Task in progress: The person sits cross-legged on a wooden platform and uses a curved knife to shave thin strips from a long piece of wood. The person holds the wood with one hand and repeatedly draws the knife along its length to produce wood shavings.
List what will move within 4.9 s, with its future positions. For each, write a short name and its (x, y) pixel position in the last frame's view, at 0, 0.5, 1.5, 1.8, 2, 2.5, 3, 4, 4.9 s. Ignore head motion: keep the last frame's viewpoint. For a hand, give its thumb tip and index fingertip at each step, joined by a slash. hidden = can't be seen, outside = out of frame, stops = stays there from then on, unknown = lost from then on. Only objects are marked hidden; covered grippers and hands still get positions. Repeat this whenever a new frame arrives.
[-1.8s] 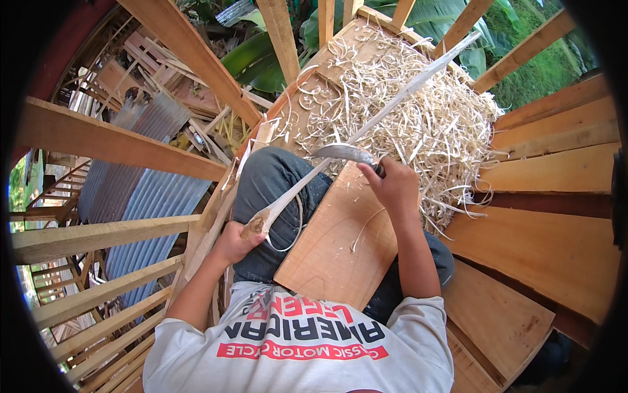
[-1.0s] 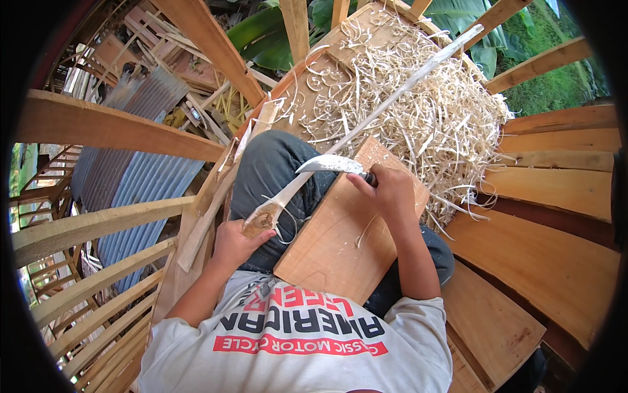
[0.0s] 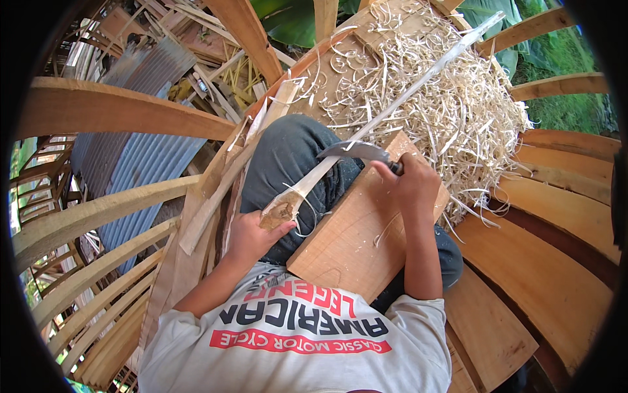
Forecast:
curved knife with wooden handle: (369, 153) (417, 121) (431, 102) (499, 101) (483, 135) (384, 184) (396, 161) (468, 164) (388, 170)
long pale wooden stick: (381, 118) (381, 116) (389, 116) (400, 120) (395, 118) (386, 144) (385, 142) (391, 155) (373, 146)
left hand: (294, 225)/(276, 221) (295, 227)/(278, 220) (291, 228)/(275, 221) (289, 228)/(272, 221) (287, 230)/(273, 223) (265, 240)/(257, 234) (266, 241)/(257, 237) (264, 256)/(257, 238) (271, 254)/(260, 232)
right hand: (376, 162)/(408, 174) (418, 134)/(437, 157) (430, 115)/(447, 145) (495, 109)/(487, 142) (481, 145)/(474, 175) (389, 196)/(401, 214) (399, 174)/(416, 196) (462, 175)/(460, 197) (395, 179)/(421, 198)

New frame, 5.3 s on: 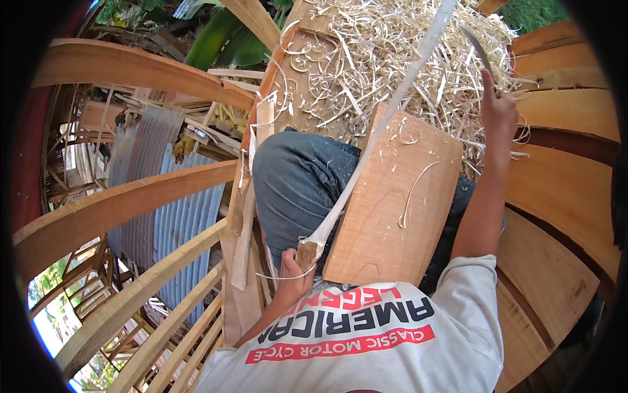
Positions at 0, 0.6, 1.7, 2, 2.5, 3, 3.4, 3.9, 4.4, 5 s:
curved knife with wooden handle: (484, 61) (405, 116) (368, 158) (352, 153) (375, 91) (344, 167) (339, 145) (423, 57) (333, 165) (477, 35)
long pale wooden stick: (383, 126) (383, 121) (332, 127) (326, 145) (331, 168) (328, 161) (322, 157) (332, 159) (315, 156) (342, 173)
left hand: (314, 267)/(295, 250) (294, 275)/(281, 257) (294, 222)/(291, 245) (295, 232)/(295, 253) (303, 231)/(303, 254) (297, 227)/(293, 253) (298, 225)/(297, 251) (304, 229)/(295, 253) (302, 226)/(295, 252) (308, 232)/(301, 257)
right hand: (477, 74)/(485, 108) (376, 143)/(372, 142) (377, 174)/(398, 177) (361, 166)/(394, 169) (384, 104)/(414, 121) (352, 176)/(389, 172) (346, 152)/(387, 143) (428, 76)/(451, 103) (341, 171)/(381, 161) (440, 42)/(455, 84)

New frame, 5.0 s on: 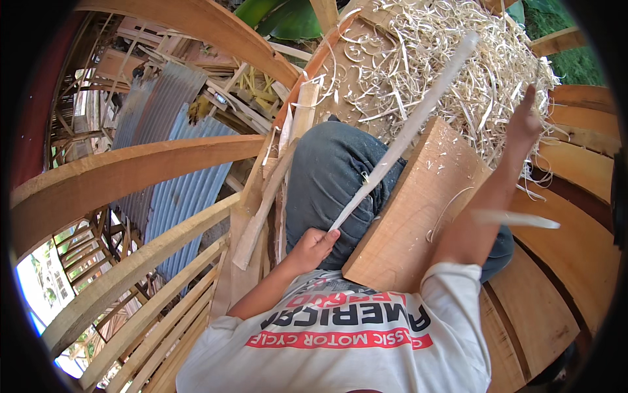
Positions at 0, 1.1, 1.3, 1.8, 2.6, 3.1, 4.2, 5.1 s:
curved knife with wooden handle: (536, 83) (470, 82) (534, 60) (402, 149) (496, 132) (385, 179) (373, 156) (395, 68)
long pale wooden stick: (378, 175) (376, 169) (382, 170) (371, 162) (383, 169) (360, 165) (349, 163) (345, 155)
left hand: (333, 228)/(319, 251) (334, 223)/(327, 249) (336, 224)/(328, 249) (335, 227)/(325, 251) (334, 231)/(326, 253) (316, 237)/(310, 245) (322, 235)/(321, 250) (322, 229)/(320, 245)
right hand: (503, 78)/(502, 118) (471, 92)/(483, 124) (530, 68)/(526, 107) (408, 162)/(451, 170) (494, 145)/(499, 173) (394, 194)/(428, 204) (379, 166)/(422, 170) (400, 80)/(440, 96)

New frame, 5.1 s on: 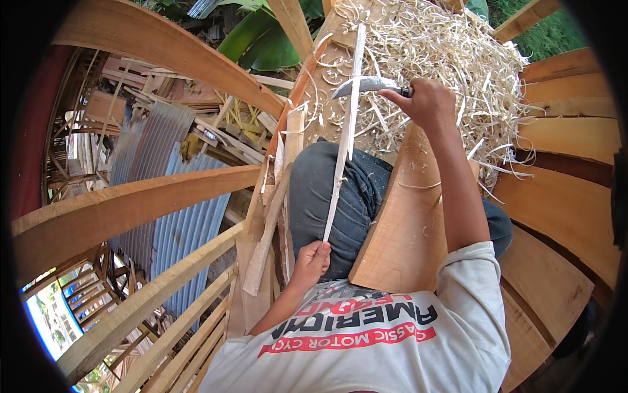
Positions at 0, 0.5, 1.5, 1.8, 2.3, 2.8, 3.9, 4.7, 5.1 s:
curved knife with wooden handle: (375, 84) (389, 106) (429, 171) (442, 177) (430, 176) (431, 172) (412, 198) (392, 243) (439, 163)
long pale wooden stick: (339, 171) (340, 168) (360, 196) (359, 196) (357, 193) (358, 193) (357, 194) (356, 193) (365, 190)
left hand: (326, 243)/(327, 258) (316, 246)/(316, 262) (317, 259)/(310, 276) stops
right hand: (381, 95)/(419, 104) (400, 130)/(419, 145) (424, 216)/(423, 218) (452, 211)/(437, 205) (436, 209)/(439, 200) (436, 213)/(429, 218) (431, 220)/(426, 227) (419, 261)/(420, 256) (449, 200)/(442, 205)

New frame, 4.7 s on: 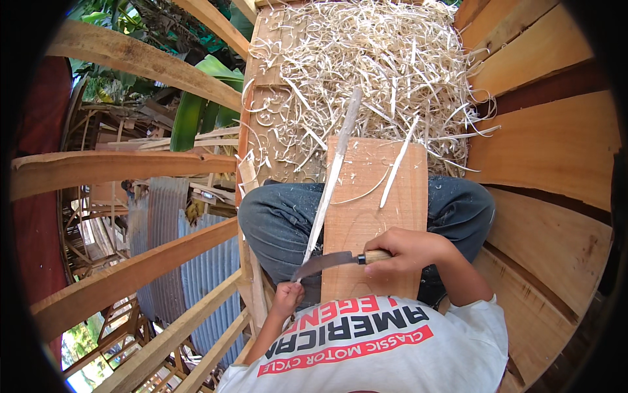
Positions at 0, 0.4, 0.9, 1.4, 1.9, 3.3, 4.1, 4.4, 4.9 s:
curved knife with wooden handle: (338, 259) (360, 166) (361, 163) (337, 219) (368, 156) (375, 146) (377, 140) (338, 197) (343, 173)
long pale wooden stick: (319, 216) (326, 211) (328, 212) (329, 210) (331, 210) (335, 210) (332, 208) stops
right hand: (369, 269)/(377, 263) (382, 200)/(381, 206) (381, 201)/(382, 200) (368, 239)/(369, 235) (378, 203)/(379, 213) (387, 183)/(388, 193) (387, 173)/(395, 163) (368, 217)/(370, 214) (372, 195)/(378, 205)

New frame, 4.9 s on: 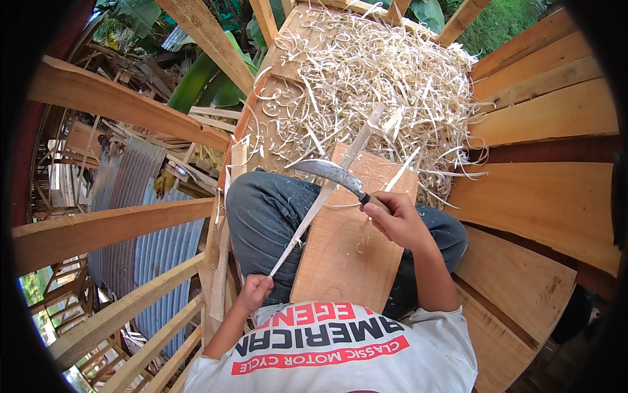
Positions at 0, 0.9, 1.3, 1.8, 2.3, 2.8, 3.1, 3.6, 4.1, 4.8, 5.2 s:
curved knife with wooden handle: (343, 179) (419, 137) (398, 164) (360, 160) (470, 95) (334, 190) (334, 165) (443, 79) (321, 191) (410, 134) (322, 219)
long pale wooden stick: (312, 214) (316, 211) (313, 209) (310, 209) (315, 210) (307, 207) (303, 204) (314, 208) (301, 206) (314, 208) (303, 207)
right hand: (367, 205)/(369, 216) (422, 174)/(414, 180) (396, 198)/(392, 195) (370, 176)/(394, 190) (465, 104)/(464, 137) (343, 198)/(378, 200) (338, 173)/(377, 177) (439, 94)/(443, 128) (332, 197)/(368, 194) (408, 146)/(429, 170) (334, 230)/(362, 232)

